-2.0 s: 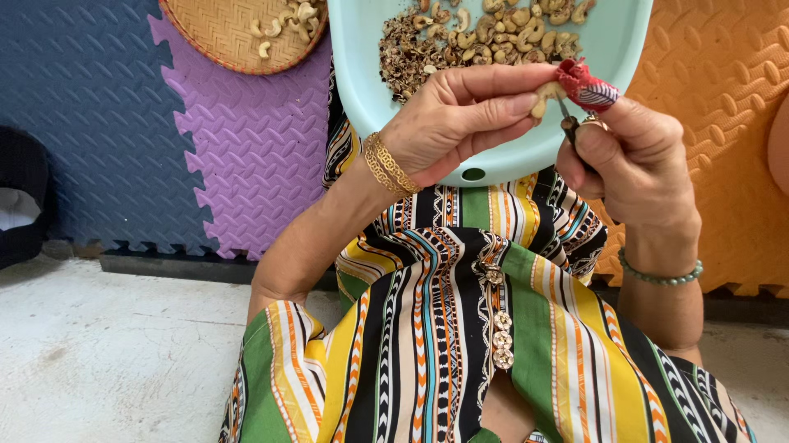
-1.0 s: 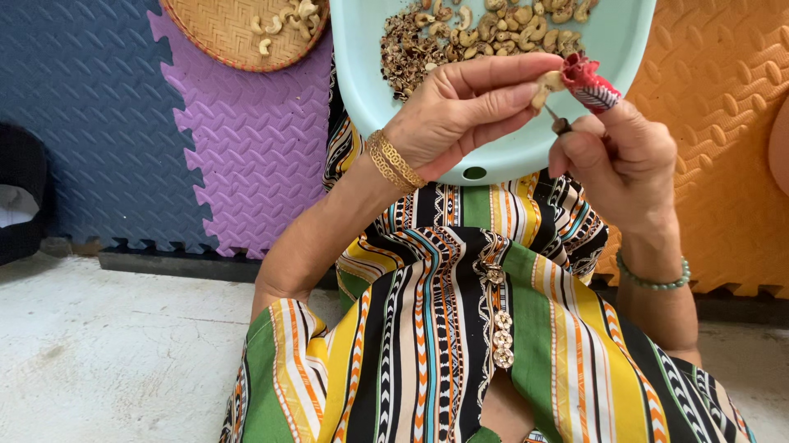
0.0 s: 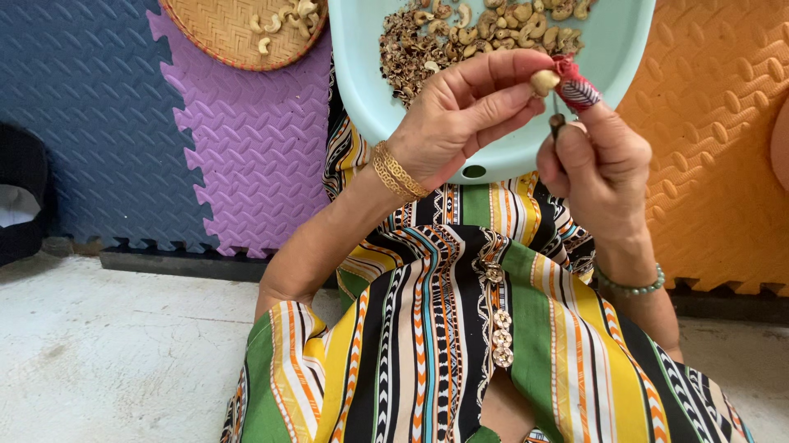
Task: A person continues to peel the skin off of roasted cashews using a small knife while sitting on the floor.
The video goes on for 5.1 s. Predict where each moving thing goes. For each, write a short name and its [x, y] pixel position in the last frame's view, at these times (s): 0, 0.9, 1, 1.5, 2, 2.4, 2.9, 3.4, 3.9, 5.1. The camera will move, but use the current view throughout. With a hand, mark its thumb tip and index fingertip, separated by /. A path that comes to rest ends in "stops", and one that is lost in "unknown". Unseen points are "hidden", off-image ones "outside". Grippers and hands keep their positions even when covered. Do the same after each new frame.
small dark-handled knife: [557, 122] [560, 124] [555, 123] [554, 122] [554, 119] [556, 120] [553, 105] [553, 107] [555, 97] [549, 111]
left hand: [524, 98]/[543, 59] [524, 102]/[547, 59] [524, 104]/[548, 66] [525, 101]/[545, 63] [523, 96]/[540, 60] [525, 96]/[541, 60] [519, 91]/[532, 54] [521, 92]/[536, 52] [521, 86]/[529, 45] [512, 96]/[529, 64]
right hand: [562, 124]/[558, 68] [569, 129]/[579, 71] [562, 131]/[561, 89] [562, 131]/[557, 99] [559, 127]/[567, 72] [562, 126]/[560, 79] [558, 118]/[565, 74] [556, 117]/[546, 92] [559, 111]/[548, 110] [553, 121]/[549, 87]

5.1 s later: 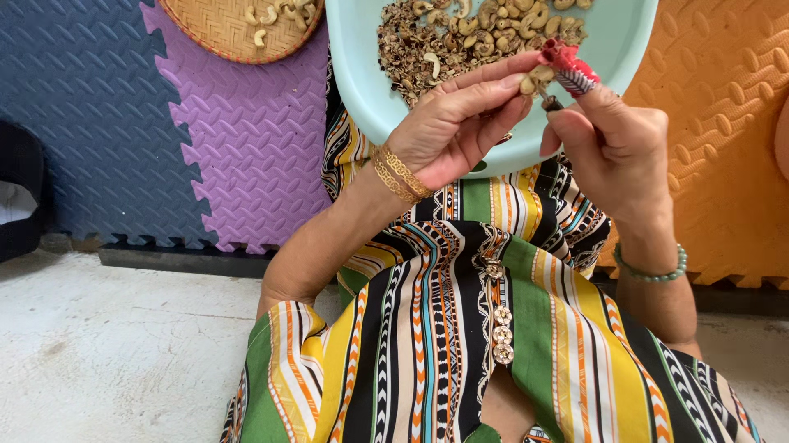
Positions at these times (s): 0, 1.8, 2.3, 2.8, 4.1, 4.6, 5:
small dark-handled knife: [551, 105] [576, 79] [590, 75] [599, 69] [559, 91] [583, 83] [596, 76]
roasted cashew: hidden hidden hidden hidden [526, 38] [549, 74] [539, 75]
left hand: [513, 88]/[531, 55] outside outside outside [510, 53]/[527, 25] [523, 87]/[539, 56] [515, 88]/[537, 51]
right hand: [555, 114]/[551, 79] [565, 92]/[559, 54] [587, 86]/[575, 58] [601, 76]/[585, 49] [563, 99]/[565, 43] [553, 82]/[556, 75] [564, 85]/[580, 47]

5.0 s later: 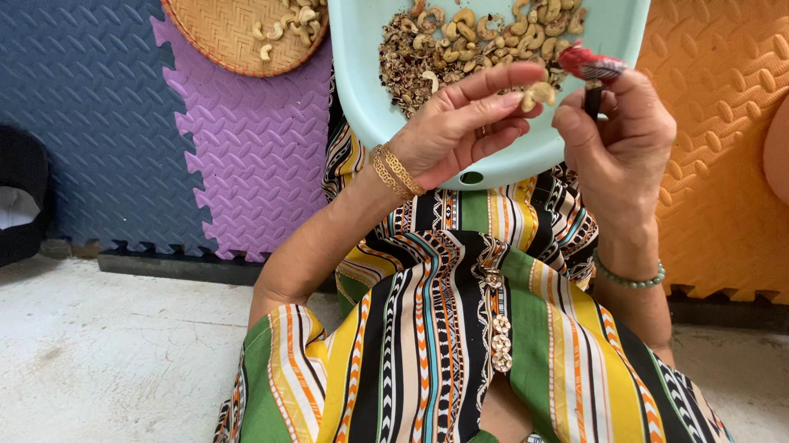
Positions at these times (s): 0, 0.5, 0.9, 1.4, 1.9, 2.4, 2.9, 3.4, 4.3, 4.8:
small dark-handled knife: [593, 96] [581, 95] [554, 119] [592, 107] [583, 98] [571, 100] [558, 99] [538, 113] [564, 117] [540, 126]
roasted cashew: [539, 94] [533, 95] [528, 99] [457, 43] hidden hidden hidden hidden hidden hidden
golden roasted cashew: hidden hidden hidden hidden hidden [488, 34] [496, 25] [513, 72] [526, 106] [506, 87]
left hand: [517, 105]/[537, 71] [516, 111]/[535, 74] [518, 113]/[531, 82] [428, 99]/[432, 41] [303, 20]/[294, 21] [473, 20]/[476, 22] [489, 28]/[499, 12] [497, 76]/[523, 57] [529, 122]/[528, 67] [507, 109]/[507, 57]
right hand: [562, 103]/[578, 69] [581, 100]/[565, 57] [561, 127]/[553, 91] [583, 120]/[567, 83] [550, 108]/[552, 104] [550, 107]/[545, 96] [564, 99]/[542, 87] [542, 117]/[545, 68] [574, 115]/[549, 79] [545, 129]/[534, 83]

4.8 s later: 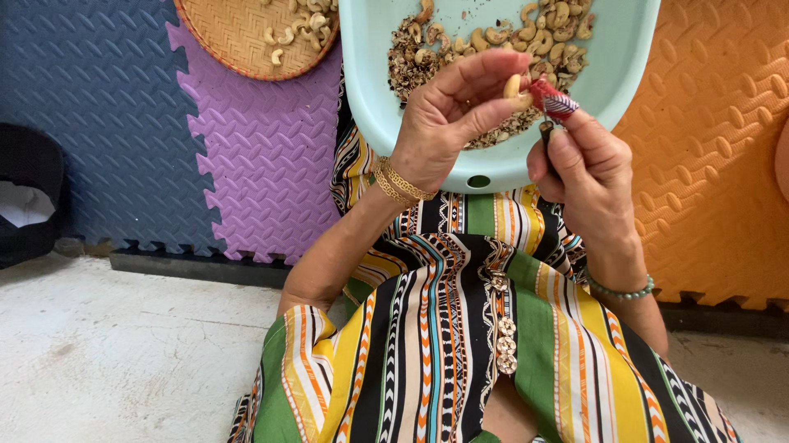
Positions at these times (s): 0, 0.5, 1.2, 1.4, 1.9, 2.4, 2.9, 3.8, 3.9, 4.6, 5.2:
small dark-handled knife: [547, 129] [540, 132] [535, 140] [535, 140] [539, 137] [532, 137] [533, 145] [529, 127] [530, 130] [527, 141] [546, 135]
golden roasted cashew: [514, 90] [513, 98] [519, 110] [522, 109] [531, 111] [526, 117] [512, 116] [503, 100] [506, 98] [509, 115] [507, 109]
left hand: [515, 112]/[515, 61] [496, 107]/[509, 77] [509, 132]/[519, 89] [512, 130]/[522, 89] [515, 132]/[527, 91] [509, 136]/[520, 103] [509, 131]/[510, 101] [493, 92]/[510, 75] [500, 103]/[516, 70] [504, 136]/[521, 81] [501, 130]/[526, 80]
right hand: [553, 131]/[542, 86] [548, 138]/[547, 95] [547, 147]/[543, 102] [547, 145]/[546, 90] [549, 143]/[550, 86] [543, 147]/[534, 133] [560, 138]/[530, 122] [536, 135]/[526, 104] [537, 136]/[525, 110] [534, 149]/[527, 141] [550, 138]/[535, 113]

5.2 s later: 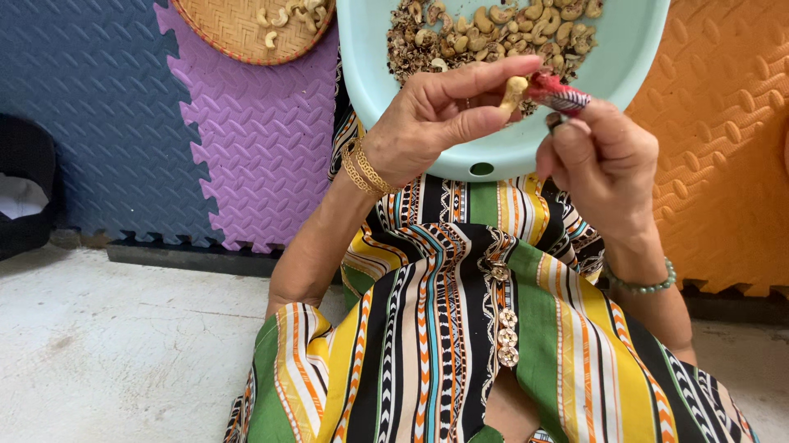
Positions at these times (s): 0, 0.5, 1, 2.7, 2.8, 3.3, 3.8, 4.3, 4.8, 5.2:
small dark-handled knife: [554, 121] [533, 128] [534, 117] [591, 97] [590, 96] [598, 86] [555, 104] [570, 113] [573, 112] [560, 117]
large pale roasted cashew: hidden hidden hidden hidden hidden hidden [537, 72] [535, 77] [529, 86] [535, 83]
left hand: [506, 116]/[533, 61] [517, 131]/[530, 64] [515, 114]/[528, 66] outside outside outside [535, 77]/[551, 32] [527, 96]/[541, 44] [518, 97]/[538, 53] [513, 96]/[533, 64]
right hand: [558, 124]/[541, 97] [541, 135]/[539, 95] [557, 136]/[540, 147] [598, 94]/[581, 70] [596, 94]/[581, 68] [603, 87]/[593, 55] [562, 109]/[555, 64] [580, 116]/[566, 66] [583, 115]/[575, 56] [570, 121]/[574, 57]

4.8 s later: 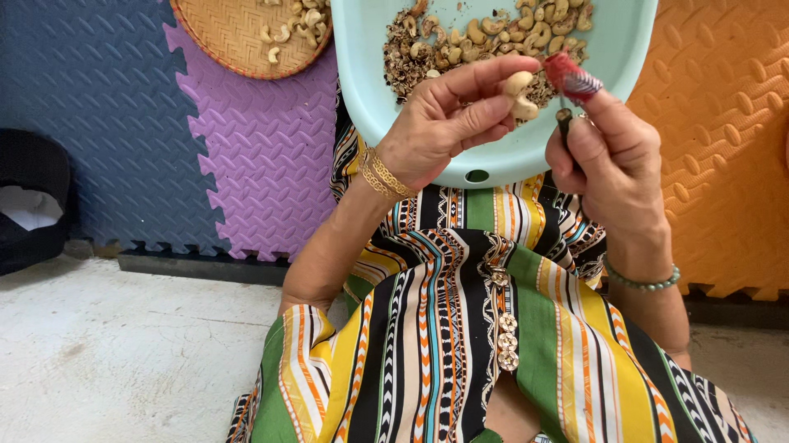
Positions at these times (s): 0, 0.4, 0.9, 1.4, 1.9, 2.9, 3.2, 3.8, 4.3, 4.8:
small dark-handled knife: [563, 118] [551, 123] [535, 132] [536, 126] [536, 119] [542, 109] [539, 112] [540, 107] [547, 105] [551, 94]
large pale roasted cashew: [519, 95] [525, 91] [524, 91] [527, 92] [514, 84] [528, 83] [527, 83] [529, 80] [529, 81] [527, 88]
left hand: [509, 106]/[527, 63] [503, 104]/[522, 73] [502, 111]/[517, 67] [505, 113]/[518, 68] [503, 109]/[507, 62] [517, 107]/[521, 65] [517, 111]/[515, 70] [518, 107]/[516, 66] [519, 110]/[515, 68] [522, 115]/[513, 70]
right hand: [573, 121]/[563, 65] [560, 127]/[562, 66] [546, 139]/[565, 67] [546, 135]/[546, 89] [556, 125]/[530, 124] [552, 114]/[549, 117] [547, 117]/[555, 63] [552, 110]/[561, 53] [552, 105]/[557, 50] [555, 102]/[546, 61]

